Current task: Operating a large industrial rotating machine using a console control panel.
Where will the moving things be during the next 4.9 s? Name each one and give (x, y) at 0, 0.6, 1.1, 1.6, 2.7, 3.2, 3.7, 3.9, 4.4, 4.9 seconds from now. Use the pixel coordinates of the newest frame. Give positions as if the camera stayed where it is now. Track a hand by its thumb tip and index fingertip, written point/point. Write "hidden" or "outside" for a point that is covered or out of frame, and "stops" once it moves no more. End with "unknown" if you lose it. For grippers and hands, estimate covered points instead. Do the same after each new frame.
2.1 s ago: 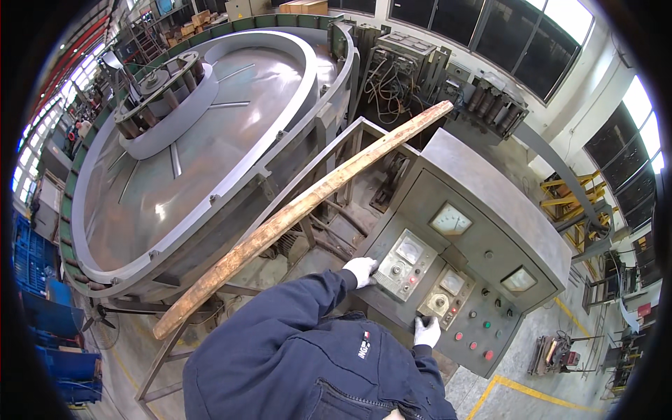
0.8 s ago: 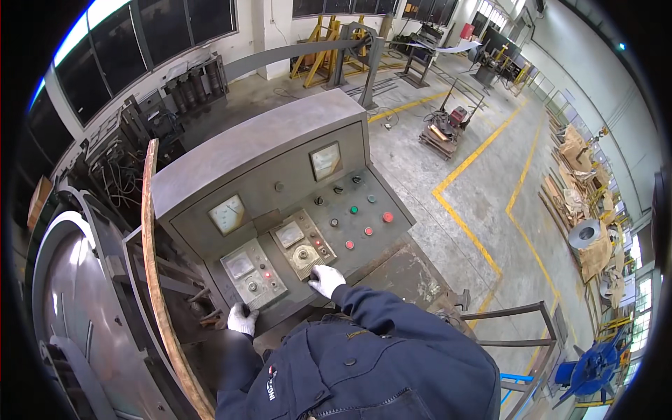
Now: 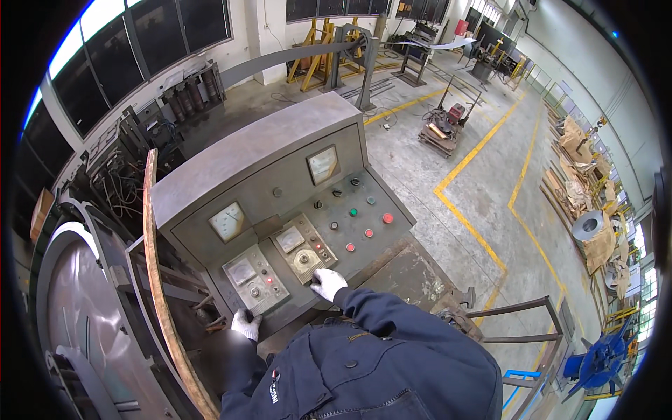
left hand: (259, 318)/(248, 314) (260, 318)/(248, 314) (260, 317)/(249, 314) (257, 319)/(247, 315) (249, 304)/(235, 300) (258, 298)/(246, 287) stops
right hand: (312, 286)/(317, 280) (313, 284)/(317, 277) (314, 285)/(318, 279) (311, 286)/(315, 280) (301, 272)/(304, 255) (300, 269)/(306, 257) stops

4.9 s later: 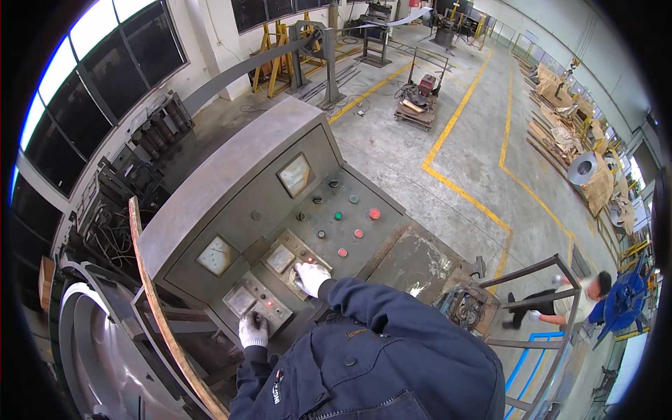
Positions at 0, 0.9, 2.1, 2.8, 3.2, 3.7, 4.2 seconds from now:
right hand: (296, 280)/(300, 272) (296, 280)/(298, 272) (293, 281)/(297, 273) (295, 279)/(296, 273) (294, 279)/(295, 272) (311, 278)/(317, 270) (397, 285)/(397, 288)

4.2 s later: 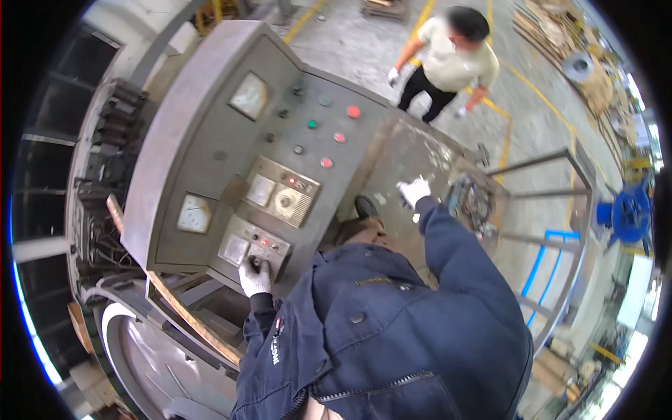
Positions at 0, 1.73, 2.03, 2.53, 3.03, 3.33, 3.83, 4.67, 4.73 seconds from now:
right hand: (398, 185)/(399, 188) (406, 188)/(408, 189) (278, 222)/(276, 204) (290, 205)/(293, 195) (286, 206)/(290, 196) (285, 208)/(288, 198) stops

